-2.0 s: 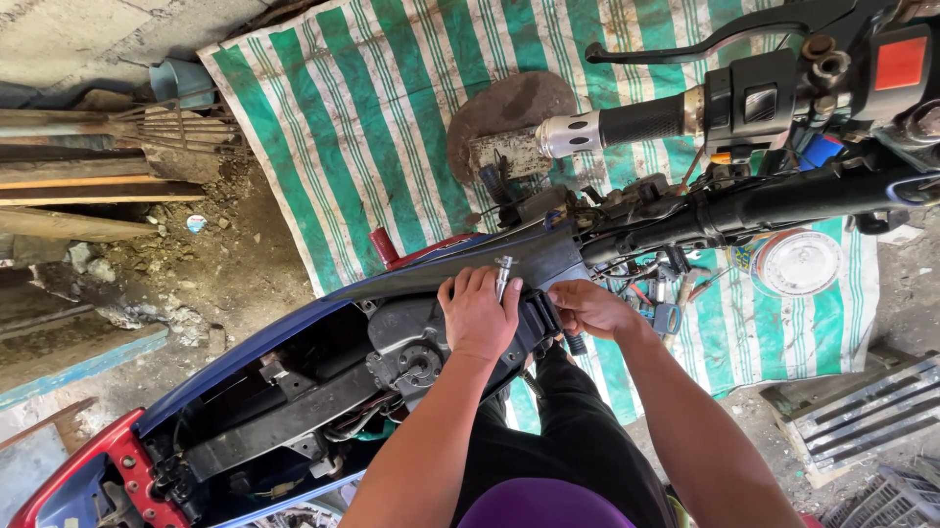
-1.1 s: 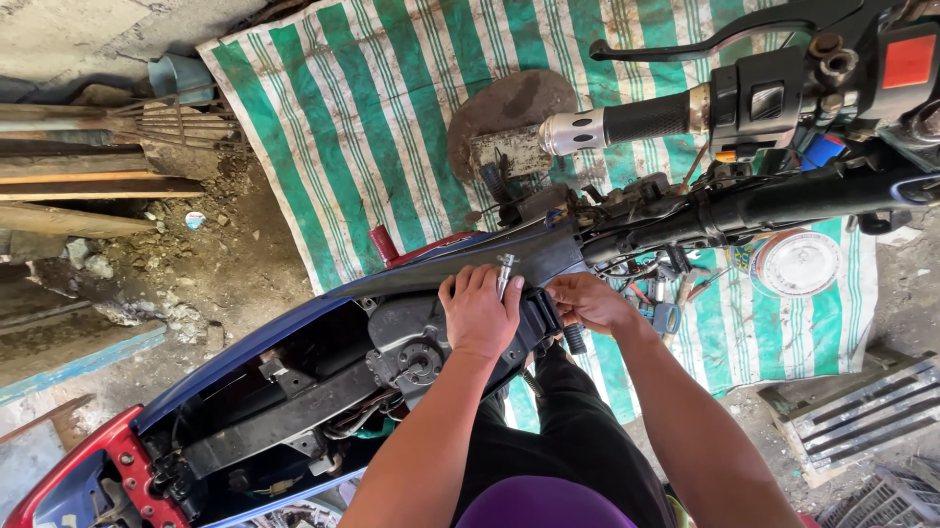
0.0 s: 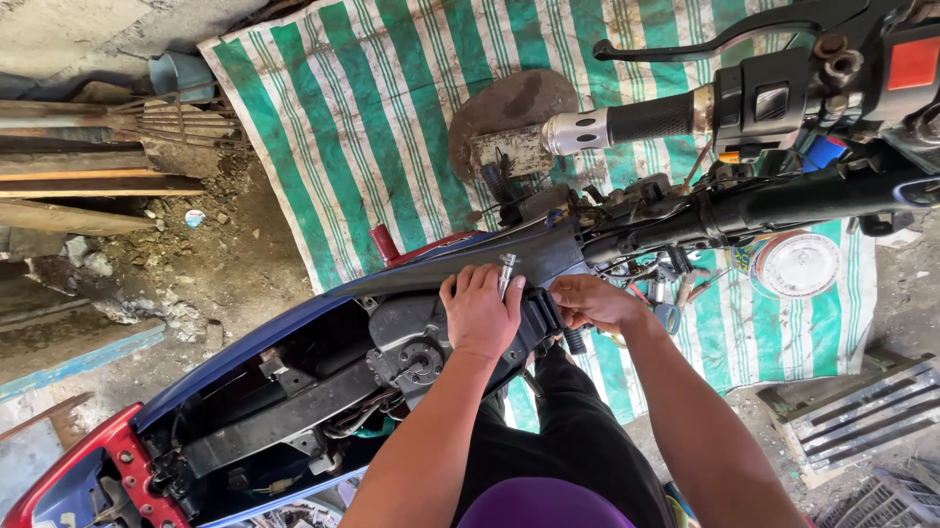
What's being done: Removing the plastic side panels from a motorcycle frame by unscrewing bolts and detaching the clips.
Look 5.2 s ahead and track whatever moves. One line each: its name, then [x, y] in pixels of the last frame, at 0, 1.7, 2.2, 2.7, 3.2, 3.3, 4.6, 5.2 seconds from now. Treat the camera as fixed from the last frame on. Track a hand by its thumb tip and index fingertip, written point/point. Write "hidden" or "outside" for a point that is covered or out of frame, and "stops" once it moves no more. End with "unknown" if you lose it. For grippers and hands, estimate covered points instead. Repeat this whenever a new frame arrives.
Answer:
metal T-handle socket wrench: [507, 273] [503, 265] [476, 453] [498, 402] [506, 406] [506, 403] [507, 413] outside
blue plastic motorcycle body panel: [294, 496] [294, 496] [354, 511] [364, 481] [371, 478] [372, 473] [383, 459] outside
left hand: [522, 279]/[501, 275] [515, 275]/[501, 270] [488, 448]/[474, 434] [505, 420]/[491, 403] [503, 420]/[490, 409] [506, 418]/[492, 403] [511, 426]/[502, 408] outside
right hand: [548, 295]/[549, 304] [583, 325]/[582, 318] [522, 356]/[536, 332] [527, 361]/[545, 345] [538, 349]/[548, 332] [578, 309]/[594, 293] [605, 381]/[595, 377] outside

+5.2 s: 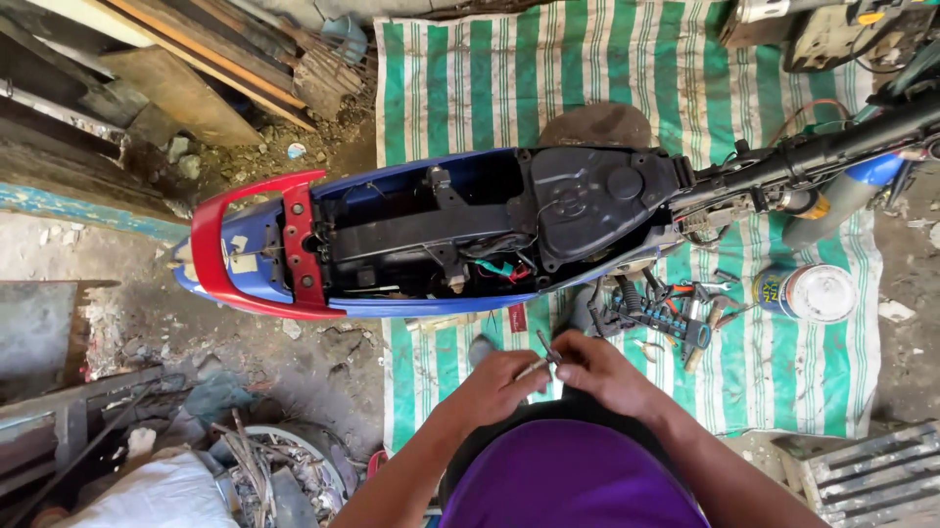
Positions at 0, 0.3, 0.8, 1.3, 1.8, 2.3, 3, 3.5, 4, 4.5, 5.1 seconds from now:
metal T-handle socket wrench: [545, 358] [552, 360] [609, 327] [591, 293] [586, 310] [582, 299] stops
blue plastic motorcycle body panel: [463, 305] [463, 305] [463, 305] [455, 296] [450, 299] [444, 290] [446, 281] [475, 317] [466, 297] stops
left hand: [550, 368]/[536, 390] [576, 370]/[547, 376] [245, 329]/[255, 339] [209, 260]/[213, 257] [202, 254]/[199, 253] [204, 259]/[209, 267] [168, 244]/[202, 253] [209, 119]/[192, 106] [467, 170]/[466, 152] [456, 155]/[467, 151] [462, 153]/[479, 148]
right hand: [559, 364]/[551, 349] [550, 327]/[550, 341] [589, 257]/[592, 291] [598, 274]/[600, 287] [594, 291]/[595, 304] [593, 280]/[592, 293] [594, 288]/[590, 298] [593, 294]/[595, 297] [593, 293]/[592, 310] [592, 286]/[592, 306] [591, 285]/[591, 304]

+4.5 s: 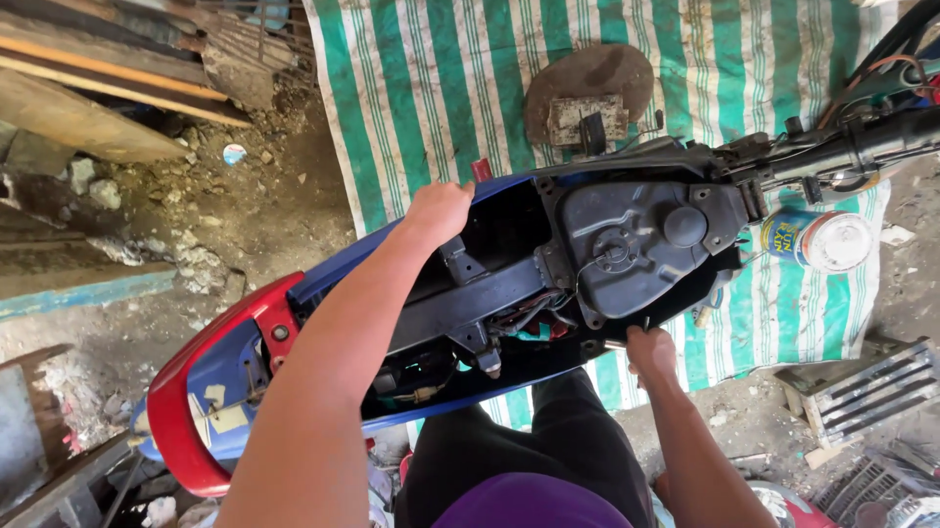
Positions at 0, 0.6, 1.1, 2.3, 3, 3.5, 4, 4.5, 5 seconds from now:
metal T-handle socket wrench: [617, 345] [622, 350] [614, 347] [636, 376] [639, 389] [637, 403] [643, 378] [643, 369] [603, 456]
blue plastic motorcycle body panel: [507, 389] [510, 397] [519, 391] [499, 412] [486, 416] [472, 419] [470, 418] [488, 428] [455, 496]
small wiring connector: [425, 393] [425, 393] [425, 393] [425, 393] [425, 393] [425, 393] [425, 393] [408, 387] [401, 382]
left hand: [457, 208]/[468, 196] [463, 202]/[481, 188] [456, 201]/[474, 188] [426, 198]/[449, 182] [409, 201]/[436, 185] [384, 223]/[424, 187] [401, 230]/[412, 194] [388, 415]/[404, 414] [392, 426]/[396, 401]
right hand: [634, 336]/[633, 351] [636, 339]/[634, 355] [630, 338]/[625, 356] [642, 372]/[640, 376] [640, 384]/[644, 386] [635, 393]/[650, 396] [644, 369]/[653, 377] [642, 356]/[644, 364] [597, 435]/[583, 439]

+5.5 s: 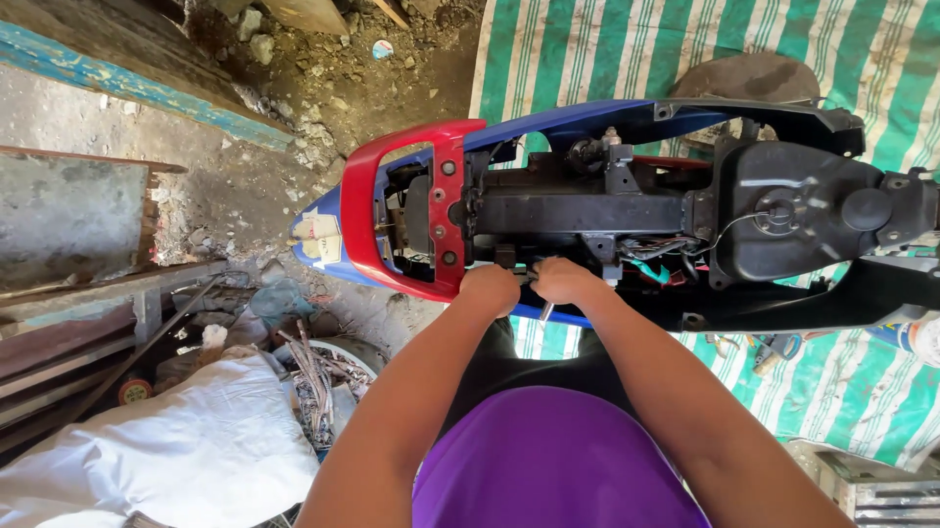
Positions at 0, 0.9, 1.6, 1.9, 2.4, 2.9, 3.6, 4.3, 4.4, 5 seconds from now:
metal T-handle socket wrench: [546, 309] [553, 311] [555, 314] [557, 313] [552, 300] [558, 295] [636, 339] [623, 333] [617, 335] [562, 354]
blue plastic motorcycle body panel: [632, 315] [632, 315] [632, 315] [632, 315] [632, 315] [632, 315] [575, 289] [556, 285] [549, 285] [500, 281]
left hand: [502, 294]/[495, 306] [493, 277]/[491, 292] [499, 275]/[492, 292] [501, 273]/[494, 290] [499, 274]/[494, 289] [503, 287]/[499, 295] [368, 206]/[345, 180] [391, 187]/[404, 172] [389, 172]/[405, 159] [307, 170]/[338, 144]
right hand: [536, 279]/[540, 285] [533, 282]/[538, 294] [537, 288]/[537, 288] [537, 286]/[538, 285] [551, 290]/[549, 286] [554, 300]/[566, 287] [660, 299]/[647, 329] [633, 319]/[628, 327] [627, 323]/[621, 331] [576, 343]/[580, 351]

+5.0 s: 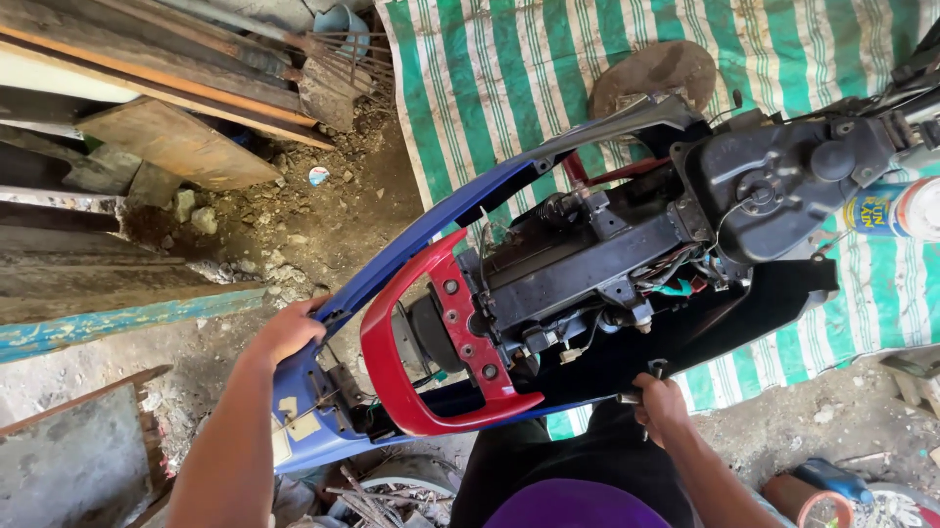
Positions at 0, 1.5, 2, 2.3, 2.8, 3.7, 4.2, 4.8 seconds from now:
metal T-handle socket wrench: [632, 399] [578, 513] outside outside outside [576, 161] [535, 44] [589, 82]
blue plastic motorcycle body panel: [573, 389] [515, 486] [494, 513] outside outside [458, 173] [477, 39] [547, 66]
left hand: [319, 343]/[335, 301] [183, 469]/[212, 400] [147, 462]/[182, 398] [58, 468]/[117, 405] outside [9, 226]/[81, 144] outside outside
right hand: [638, 382]/[647, 389] [590, 482]/[596, 512] outside outside outside [598, 93]/[608, 135] [562, 8]/[559, 33] [616, 51]/[610, 76]

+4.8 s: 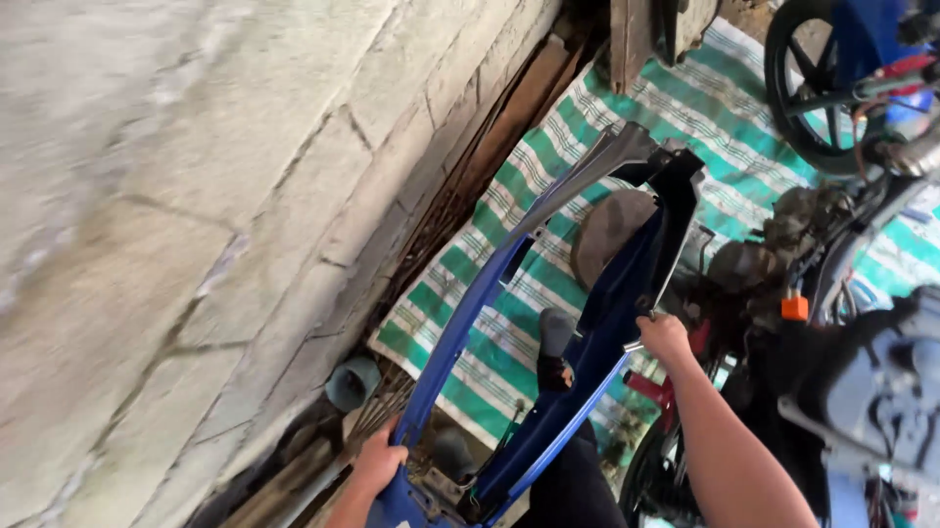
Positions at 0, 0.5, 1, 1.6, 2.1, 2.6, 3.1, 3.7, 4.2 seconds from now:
metal T-handle socket wrench: [634, 345] [629, 237] [614, 245] [569, 320] [558, 449] outside outside outside outside
blue plastic motorcycle body panel: [595, 359] [596, 246] [581, 252] [566, 246] stops
left hand: [402, 449]/[403, 411] [471, 299]/[464, 281] [477, 287]/[469, 276] [527, 352]/[523, 352] [392, 483]/[389, 486] outside outside outside outside
right hand: [640, 314]/[643, 325] [629, 222]/[637, 234] [619, 227]/[623, 235] [566, 301]/[573, 312] [562, 432]/[560, 433] outside outside outside outside

